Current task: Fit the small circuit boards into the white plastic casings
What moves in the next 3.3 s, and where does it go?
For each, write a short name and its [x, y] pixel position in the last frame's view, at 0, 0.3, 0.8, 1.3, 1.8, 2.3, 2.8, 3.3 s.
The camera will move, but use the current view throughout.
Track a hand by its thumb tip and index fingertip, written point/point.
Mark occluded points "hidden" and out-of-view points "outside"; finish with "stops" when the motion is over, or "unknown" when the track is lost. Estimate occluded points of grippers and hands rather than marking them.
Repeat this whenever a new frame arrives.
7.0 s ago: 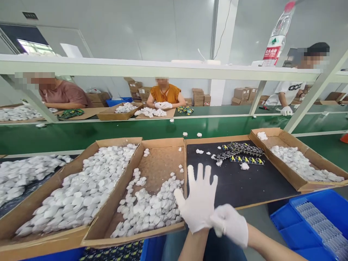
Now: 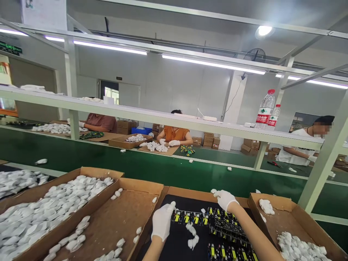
black and yellow circuit board strip: [189, 217] [185, 210] [175, 206] [182, 218] [181, 223] [178, 223] [182, 216] [204, 221]
left hand: [176, 201]/[175, 212] [166, 199]/[168, 203] [165, 202]/[163, 205] [168, 207]/[168, 207] [169, 210]/[169, 211] [167, 210]/[167, 211] [166, 207]/[166, 208] [181, 200]/[185, 211]
right hand: [215, 197]/[215, 195] [212, 195]/[213, 192] [215, 197]/[215, 193] [214, 198]/[215, 194] [219, 201]/[219, 196] [221, 201]/[222, 197] [219, 191]/[219, 187] [226, 207]/[211, 209]

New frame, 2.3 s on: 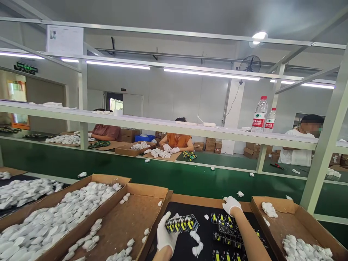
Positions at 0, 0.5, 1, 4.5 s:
black and yellow circuit board strip: [182, 224] [186, 217] [206, 221] [226, 259]
left hand: [171, 212]/[171, 213] [170, 209]/[170, 210] [185, 202]/[188, 212] [216, 243]/outside
right hand: [223, 203]/[224, 199] [220, 192]/[220, 189] [226, 206]/[212, 209] [234, 254]/[227, 244]

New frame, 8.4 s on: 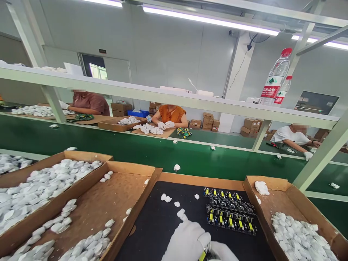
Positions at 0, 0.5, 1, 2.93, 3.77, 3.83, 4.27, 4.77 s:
black and yellow circuit board strip: [206, 255] [209, 253] [216, 240] hidden [209, 248] stops
black and yellow circuit board strip: [231, 222] [231, 222] [231, 222] [231, 222] [231, 222] [226, 219] [225, 219] [223, 218]
left hand: [208, 241]/[205, 239] [203, 237]/[200, 238] [192, 221]/[202, 230] [189, 209]/[194, 220] [192, 216]/[198, 207] [193, 216]/[198, 208] [194, 216]/[200, 212] [196, 219]/[203, 213]

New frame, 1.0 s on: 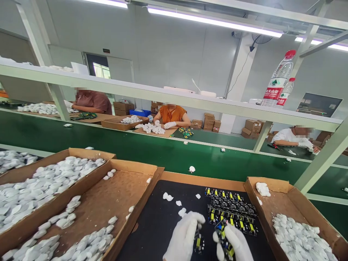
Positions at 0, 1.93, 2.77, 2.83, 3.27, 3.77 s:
black and yellow circuit board strip: [217, 239] hidden [210, 247] stops
black and yellow circuit board strip: [233, 223] [233, 223] [233, 223] [228, 220] [226, 220] [224, 219]
left hand: [194, 220]/[204, 229] [191, 209]/[195, 220] [193, 215]/[199, 207] [194, 216]/[200, 208] [196, 215]/[201, 212] [198, 219]/[204, 213]

